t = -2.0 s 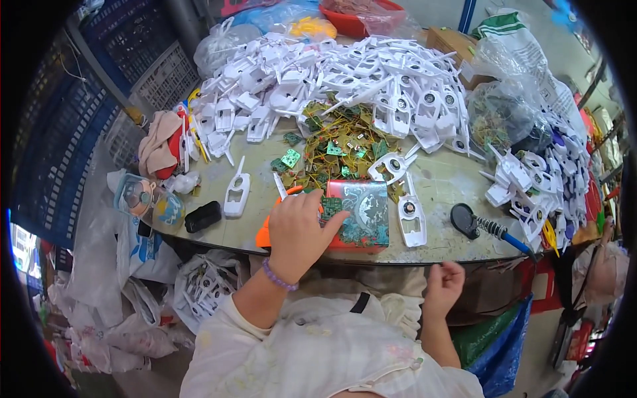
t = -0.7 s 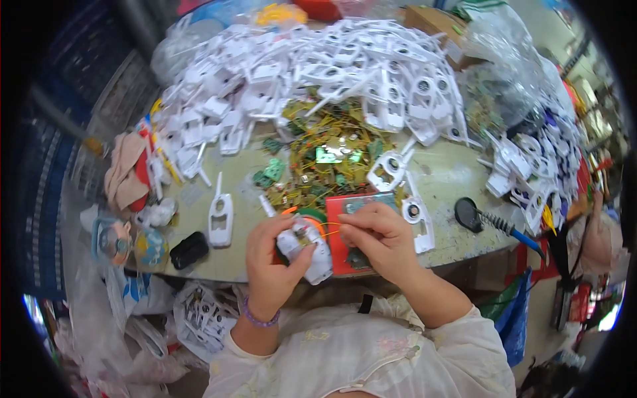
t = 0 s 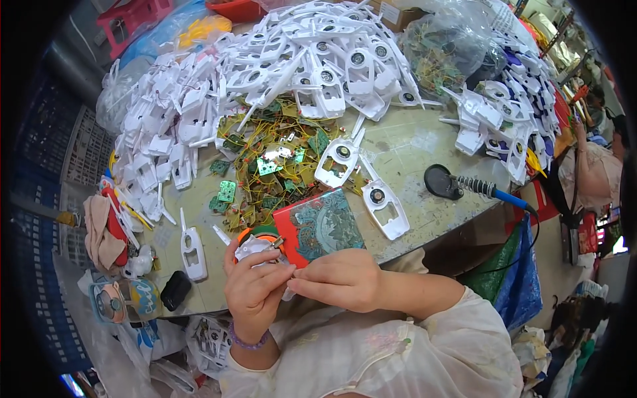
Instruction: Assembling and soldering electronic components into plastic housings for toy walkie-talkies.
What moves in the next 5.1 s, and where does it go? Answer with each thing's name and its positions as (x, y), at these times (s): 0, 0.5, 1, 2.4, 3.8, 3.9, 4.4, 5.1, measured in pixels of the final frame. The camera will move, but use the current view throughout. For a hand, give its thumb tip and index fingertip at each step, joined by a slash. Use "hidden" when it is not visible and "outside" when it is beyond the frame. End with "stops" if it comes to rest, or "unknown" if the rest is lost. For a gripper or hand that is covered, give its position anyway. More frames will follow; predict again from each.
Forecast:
white back housing with wired circuit board: (261, 253) (252, 250) (252, 247) (251, 247) (235, 251) stops
white front housing with speaker: (383, 205) (385, 202) (329, 246) stops
blue and black soldering iron: (503, 196) (503, 196) (503, 196) (514, 199) (386, 286) (386, 287) (382, 288) (377, 293)
left hand: (289, 278)/(291, 269) (290, 269)/(288, 261) (295, 268)/(294, 261) (300, 262)/(297, 257) (309, 254)/(307, 252) stops
right hand: (310, 293)/(297, 282) (401, 204)/(405, 191) (355, 246)/(349, 222) (532, 189)/(524, 188) (418, 305)/(421, 283) (413, 303)/(418, 284) (406, 302)/(412, 286) (401, 308)/(406, 293)

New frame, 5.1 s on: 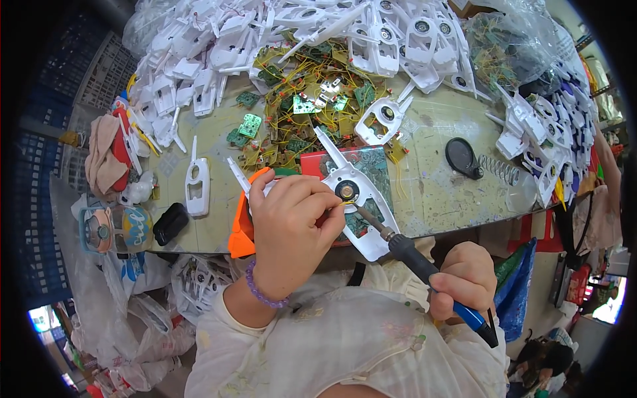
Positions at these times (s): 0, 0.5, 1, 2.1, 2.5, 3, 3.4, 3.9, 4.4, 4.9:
white back housing with wired circuit board: (245, 185) (245, 185) (270, 193) (248, 191) (248, 192) (250, 192) (254, 192) (249, 191) (287, 223) (287, 223)
white front housing with speaker: (355, 205) (355, 205) (355, 205) (355, 205) (355, 205) (355, 205) (355, 205) (355, 205) (355, 205) (333, 190)
blue and black soldering iron: (431, 276) (444, 273) (467, 260) (453, 264) (446, 263) (436, 267) (486, 261) (562, 232) (525, 187) (525, 187)
right hand: (421, 296)/(432, 280) (437, 297)/(447, 278) (471, 289)/(472, 264) (438, 287)/(450, 270) (432, 285)/(443, 270) (424, 291)/(434, 276) (497, 286)/(491, 263) (571, 227)/(562, 223) (475, 206)/(478, 211) (359, 232)/(355, 208)

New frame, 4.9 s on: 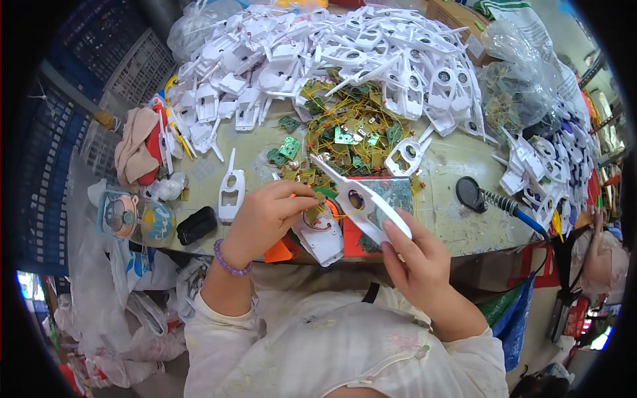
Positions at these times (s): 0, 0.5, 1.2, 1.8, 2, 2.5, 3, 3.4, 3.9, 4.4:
white back housing with wired circuit board: (320, 237) (297, 220) (312, 223) (301, 241) (307, 264) (317, 262) (278, 284) (202, 323) hidden hidden
white front housing with speaker: (368, 209) (313, 214) (316, 218) (302, 231) (312, 254) (325, 254) (278, 275) (203, 319) hidden hidden
left hand: (296, 215)/(313, 204) (280, 221)/(287, 206) (298, 179)/(291, 177) (265, 180)/(275, 172) (295, 192)/(303, 185) (321, 193)/(327, 185) (266, 212)/(278, 200) (181, 297)/(184, 293) (187, 292)/(173, 292) (244, 248)/(238, 224)
right hand: (386, 246)/(386, 223) (330, 270)/(314, 253) (334, 277)/(311, 262) (337, 258)/(329, 227) (317, 243)/(305, 202) (323, 245)/(311, 206) (391, 222)/(370, 205) (386, 300)/(376, 286) (390, 282)/(386, 277) (412, 225)/(413, 218)

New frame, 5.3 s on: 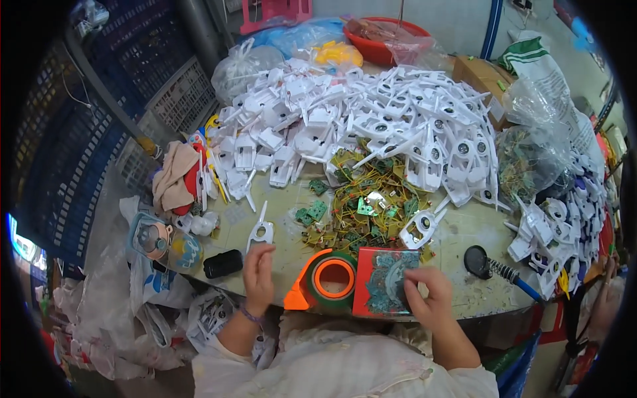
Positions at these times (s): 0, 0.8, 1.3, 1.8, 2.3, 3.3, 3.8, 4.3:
white back housing with battery compartment: hidden (317, 110) (384, 235) (357, 301) (330, 273) stops
white front housing with speaker: (434, 164) (434, 164) (434, 164) (434, 164) (434, 164) (436, 166) (435, 224) (347, 303)
left hand: (265, 255)/(272, 250) (297, 116)/(292, 123) (347, 253)/(343, 229) (338, 293)/(351, 277) (322, 271)/(327, 262) (249, 273)/(238, 253) (243, 268)/(239, 249) (342, 300)/(330, 282)
right hand: (405, 281)/(405, 272) (421, 295)/(422, 288) (437, 247)/(424, 239) (371, 330)/(371, 326) (337, 331)/(341, 301) (424, 175)/(442, 154) (455, 238)/(451, 204) (351, 333)/(353, 305)

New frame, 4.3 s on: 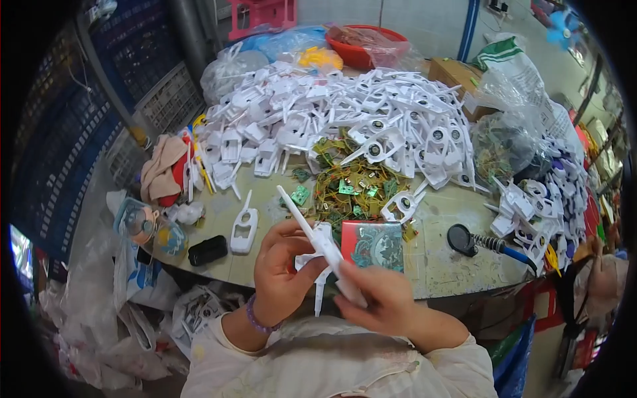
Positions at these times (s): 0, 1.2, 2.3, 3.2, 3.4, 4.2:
white back housing with battery compartment: (317, 253) (317, 254) (311, 255) (329, 273) (322, 273) (327, 251)
white front housing with speaker: (333, 259) (374, 250) (374, 250) (369, 233) (369, 233) (374, 251)
left hand: (328, 265)/(315, 245) (309, 237)/(305, 235) (313, 220)/(317, 214) (339, 256)/(344, 255) (334, 252)/(339, 250) (346, 263)/(347, 258)
right hand: (340, 300)/(339, 259) (397, 260)/(395, 237) (379, 279)/(390, 251) (355, 253)/(353, 238) (355, 254)/(359, 244) (386, 276)/(393, 261)

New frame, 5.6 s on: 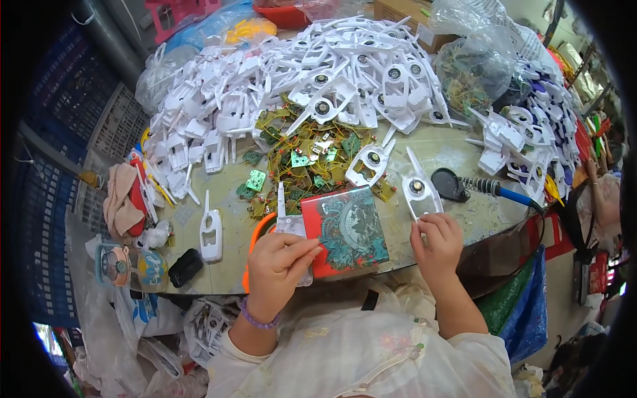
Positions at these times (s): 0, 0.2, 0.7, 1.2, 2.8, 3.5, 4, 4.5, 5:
white back housing with battery compartment: (292, 233) (291, 233) (290, 238) (289, 235) (285, 249) (293, 269) (279, 250) stops
white front housing with speaker: (421, 196) (416, 201) (415, 211) stops
green circuit board with yellow wires: hidden hidden (354, 140) (368, 112) (312, 211) (314, 206) (315, 211) (299, 211) (341, 213)
left hand: (311, 252)/(310, 240) (310, 249)/(310, 239) (305, 253)/(303, 242) (312, 250)/(309, 241) (295, 217)/(290, 206) (303, 223)/(299, 211) (305, 229)/(294, 208) (300, 237)/(272, 213) (326, 252)/(324, 237)
right hand: (407, 232)/(414, 230) (410, 222)/(415, 209) (343, 152)/(360, 129) (376, 105)/(361, 102) (322, 220)/(311, 199) (336, 216)/(323, 193) (340, 223)/(328, 201) (342, 234)/(340, 211) (353, 219)/(352, 199)

